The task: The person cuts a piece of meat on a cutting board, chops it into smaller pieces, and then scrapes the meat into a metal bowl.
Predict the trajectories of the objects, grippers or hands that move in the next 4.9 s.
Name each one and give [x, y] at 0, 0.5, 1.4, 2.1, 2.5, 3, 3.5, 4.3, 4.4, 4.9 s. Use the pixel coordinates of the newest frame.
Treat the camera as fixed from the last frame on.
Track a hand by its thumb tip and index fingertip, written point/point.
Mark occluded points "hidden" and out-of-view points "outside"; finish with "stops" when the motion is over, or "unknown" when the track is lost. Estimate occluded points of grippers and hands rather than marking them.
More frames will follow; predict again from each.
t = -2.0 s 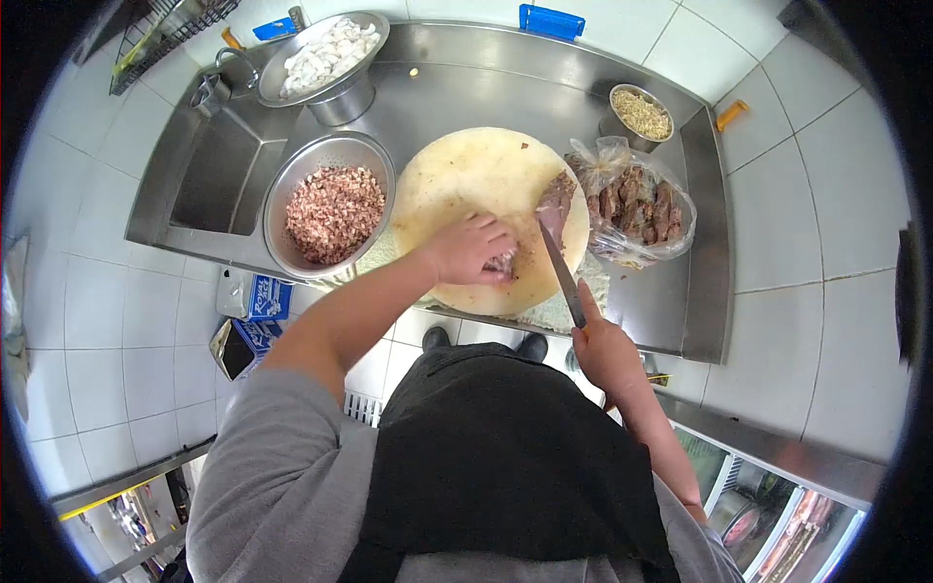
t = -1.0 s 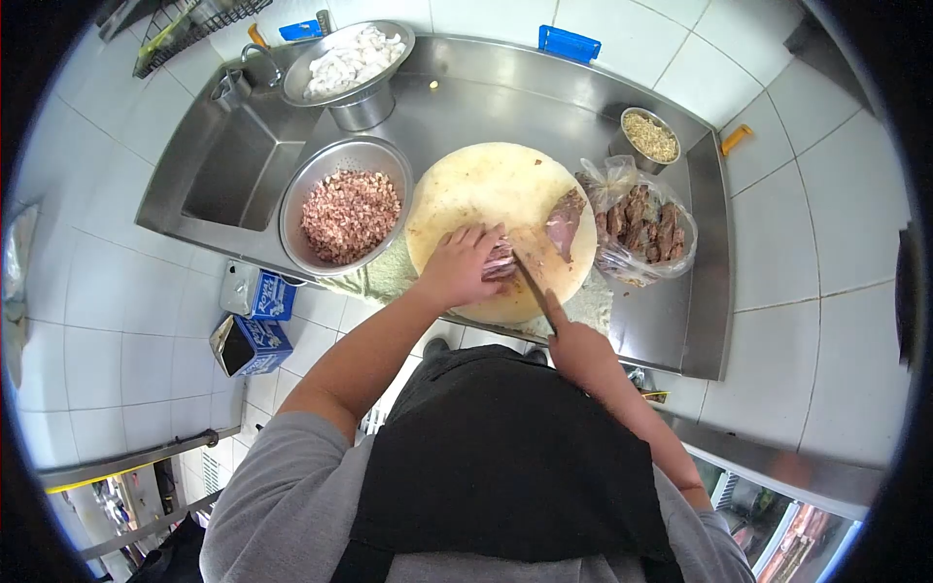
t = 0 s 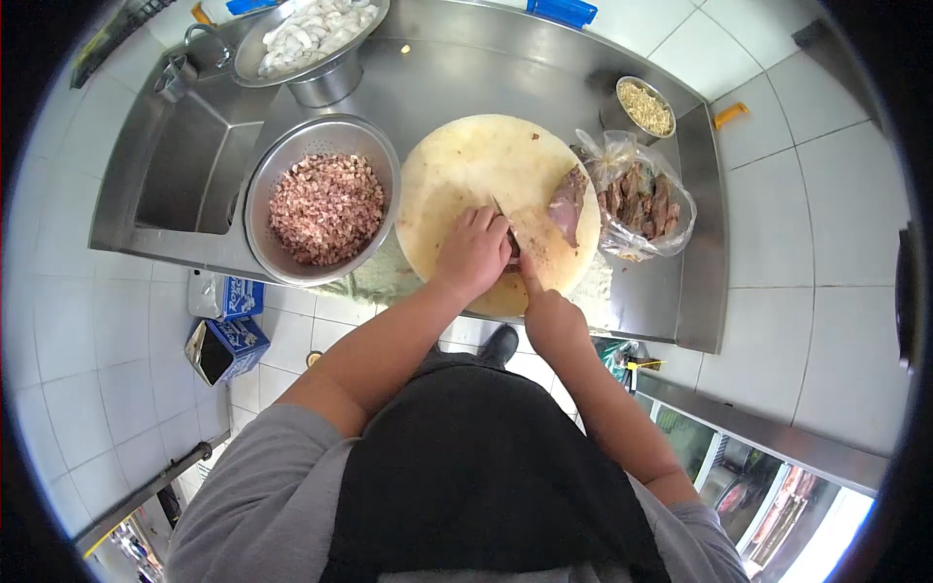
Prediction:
kitchen knife with orange handle: [526, 277] [525, 269] [541, 282] [556, 282] [544, 276] [521, 278] [522, 281] [519, 273] [513, 273] [509, 267]
left hand: [503, 238]/[501, 226] [502, 237]/[500, 227] [500, 237]/[496, 227] [518, 258]/[505, 216] [505, 242]/[498, 217] [495, 235]/[491, 231] [492, 234]/[488, 223] stops
right hand: [537, 308]/[530, 253] [539, 300]/[529, 244] [551, 315]/[546, 257] [573, 320]/[558, 262] [563, 317]/[551, 257] [538, 323]/[526, 266] [537, 326]/[527, 268] [533, 305]/[525, 247] [528, 309]/[519, 252] [525, 300]/[515, 243]

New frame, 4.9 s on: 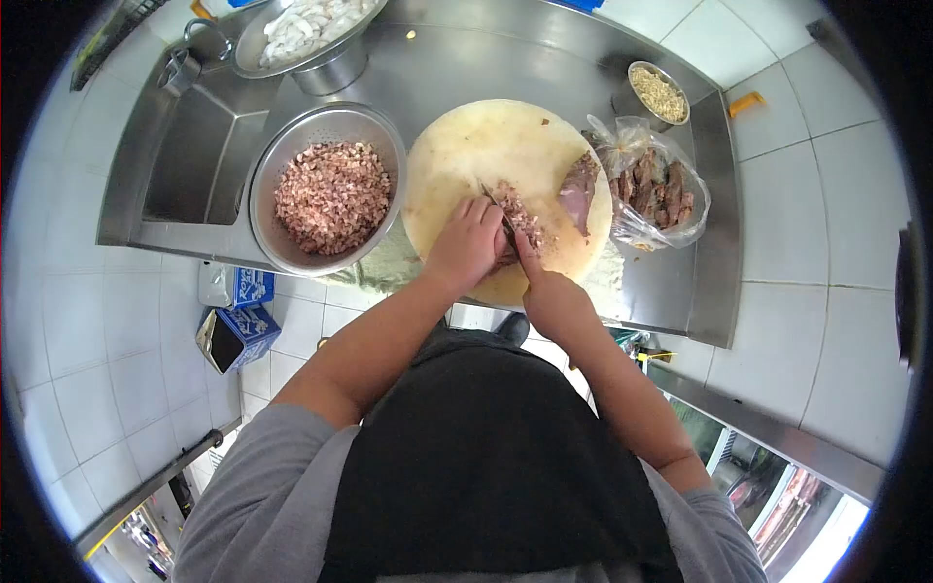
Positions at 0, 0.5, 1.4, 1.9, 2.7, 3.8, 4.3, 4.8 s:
kitchen knife with orange handle: [518, 257] [527, 273] [510, 259] [507, 260] [509, 262] [503, 272] [503, 276] [494, 271]
left hand: [499, 230]/[497, 217] [495, 226]/[493, 214] [491, 225]/[488, 218] [486, 227]/[482, 222] [473, 232]/[471, 222] [470, 235]/[468, 225] [467, 237]/[463, 227] [464, 240]/[462, 230]
right hand: [534, 290]/[524, 231] [546, 315]/[536, 254] [530, 300]/[518, 246] [526, 302]/[516, 247] [531, 297]/[516, 234] [531, 313]/[511, 254] [527, 317]/[506, 257] [520, 315]/[502, 260]

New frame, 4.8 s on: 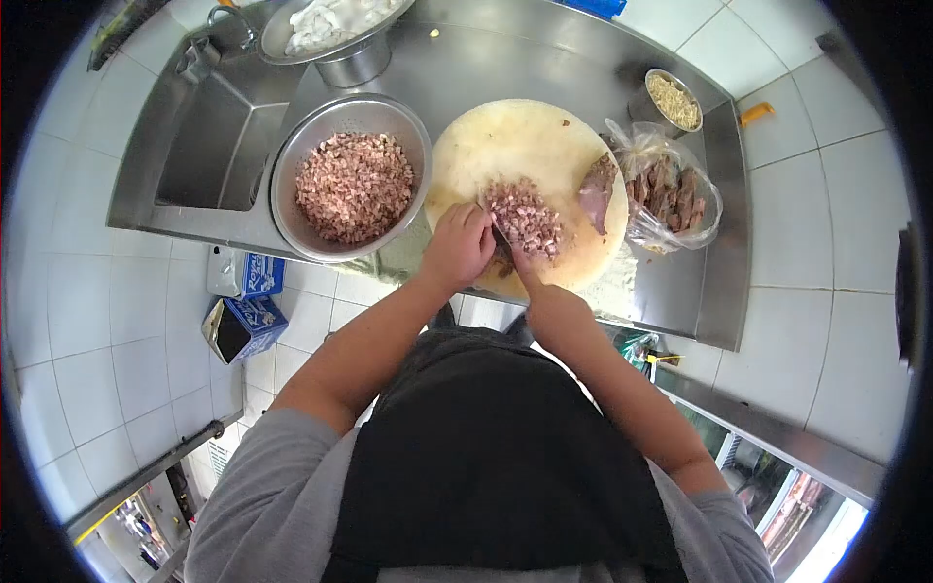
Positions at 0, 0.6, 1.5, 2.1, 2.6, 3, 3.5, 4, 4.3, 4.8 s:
kitchen knife with orange handle: [515, 264] [505, 254] [580, 273] [594, 281] [533, 271] [522, 263] [397, 219] [566, 241] [585, 296] [581, 297]
bunch of cut meat pieces: [520, 222] [517, 220] [518, 211] [527, 224] [533, 212] [539, 196] [346, 170] hidden hidden hidden
left hand: [486, 233]/[485, 223] [477, 235]/[476, 227] [543, 297]/[562, 231] [533, 273]/[523, 189] [549, 215]/[541, 191] [546, 193]/[544, 186] [356, 148]/[356, 136] [447, 168]/[448, 164] [505, 262]/[498, 198] [542, 268]/[521, 208]
right hand: [539, 308]/[523, 254] [531, 285]/[512, 228] [605, 308]/[595, 272] [596, 315]/[601, 284] [523, 296]/[521, 287] [507, 283]/[503, 275] [402, 260]/[407, 225] [579, 279]/[575, 249] [599, 333]/[597, 296] [591, 319]/[586, 289]

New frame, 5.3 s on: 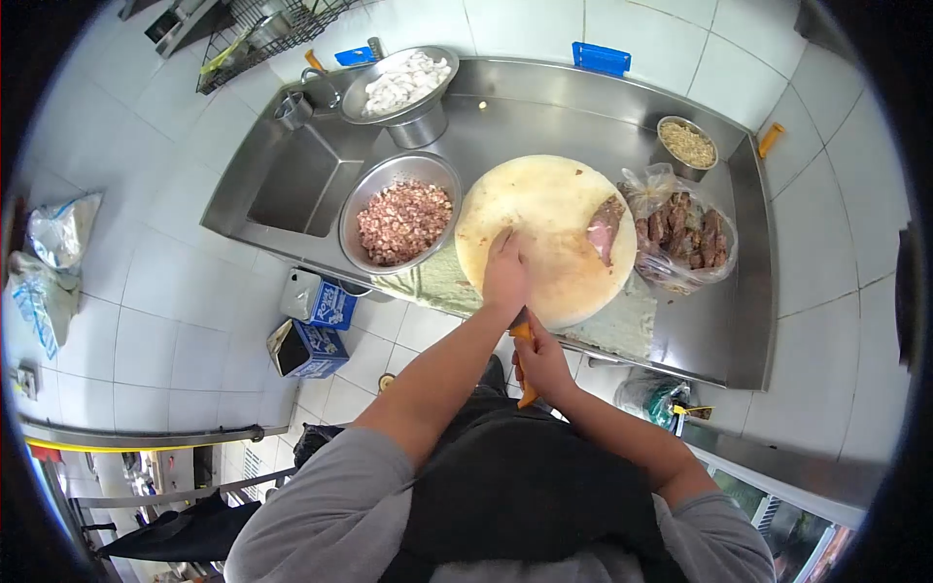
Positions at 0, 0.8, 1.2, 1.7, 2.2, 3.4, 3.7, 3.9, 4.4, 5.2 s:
kitchen knife with orange handle: [519, 319] [581, 311] [594, 328] [641, 349] [609, 327] [574, 272] [591, 306] [597, 323] [571, 289] [580, 322]
pinkish-brown chunk of meat: [605, 227] [605, 227] [610, 224] [551, 252] [528, 260] [562, 268] [563, 268] [562, 267] stops
left hand: [520, 251]/[517, 234] [400, 120]/[404, 119] [614, 235]/[596, 201] [540, 255]/[554, 238] [518, 255]/[520, 233] [555, 283]/[556, 268] [556, 284]/[555, 272] [556, 284]/[555, 274] [548, 282]/[550, 276] [549, 285]/[548, 284]
right hand: [516, 340]/[522, 308] [599, 351]/[593, 309] [608, 355]/[604, 319] [652, 379]/[651, 336] [620, 361]/[620, 322] [581, 289]/[584, 254] [600, 328]/[598, 292] [606, 345]/[603, 307] [581, 318]/[583, 289] [585, 337]/[583, 300]

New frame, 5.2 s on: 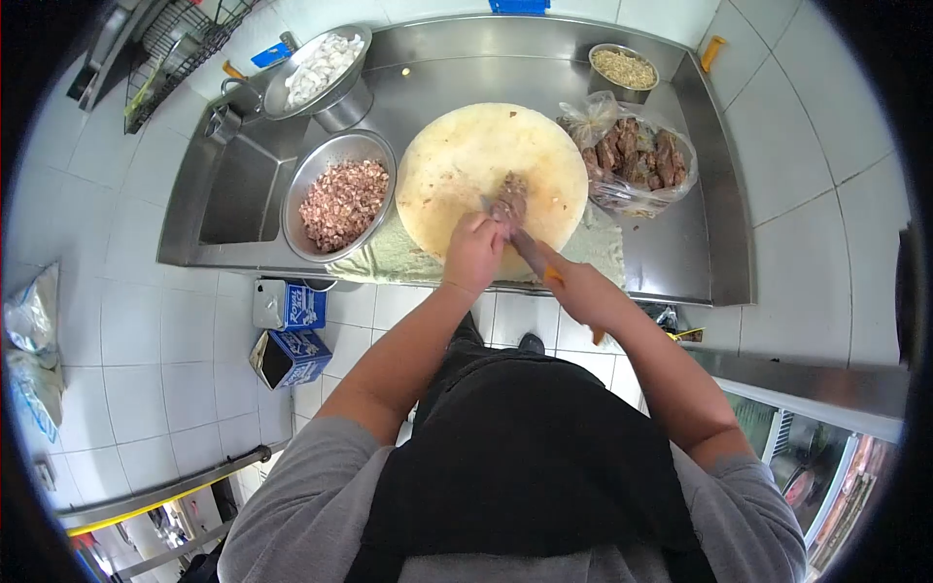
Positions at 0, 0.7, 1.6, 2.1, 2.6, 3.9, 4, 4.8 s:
kitchen knife with orange handle: [541, 264] [551, 271] [554, 238] [530, 220] [546, 250] [541, 277] [543, 280] [520, 237]
left hand: [501, 233]/[500, 231] [497, 232]/[491, 224] [509, 216]/[492, 188] [512, 216]/[494, 185] [510, 216]/[494, 187] [504, 205]/[480, 203] [498, 206]/[480, 204] [498, 223]/[482, 191]
right hand: [549, 278]/[539, 241] [565, 294]/[555, 247] [565, 258]/[561, 222] [537, 240]/[536, 201] [555, 275]/[552, 235] [569, 320]/[552, 264] [570, 318]/[555, 267] [519, 255]/[524, 217]

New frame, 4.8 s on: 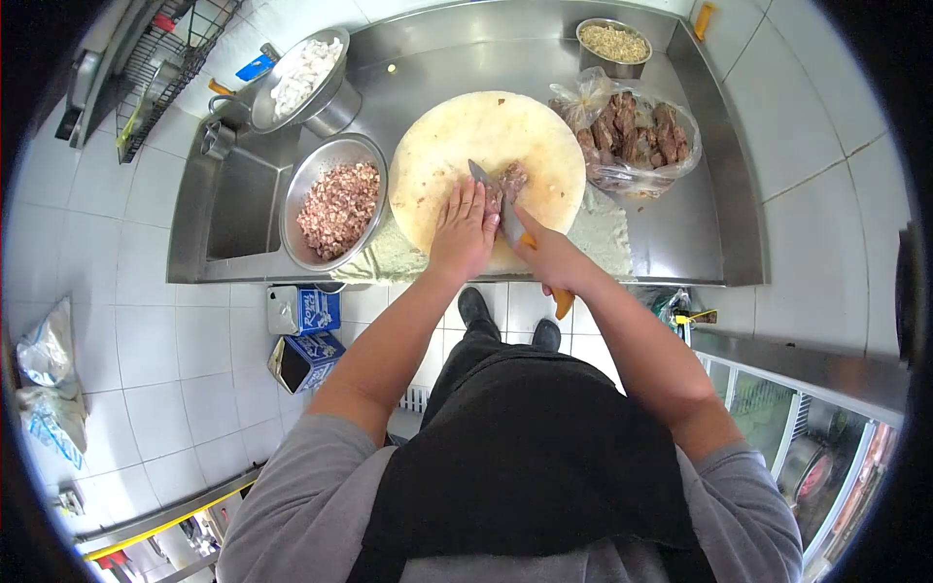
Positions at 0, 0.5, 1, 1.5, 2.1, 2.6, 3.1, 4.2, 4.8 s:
kitchen knife with orange handle: [516, 230] [529, 269] [604, 298] [560, 263] [514, 202] [544, 260] [527, 251] [570, 294] [528, 274]
left hand: [494, 216]/[476, 185] [498, 221]/[475, 185] [504, 202]/[477, 178] [501, 207]/[481, 180] [502, 210]/[483, 179] [504, 211]/[484, 180] [507, 213]/[485, 179] [490, 201]/[480, 175] [477, 196]/[464, 195]
right hand: [516, 249]/[520, 209] [533, 290]/[534, 244] [616, 325]/[609, 274] [569, 289]/[569, 246] [516, 222]/[523, 186] [550, 284]/[549, 242] [529, 270]/[532, 225] [584, 322]/[579, 271] [539, 298]/[535, 257]

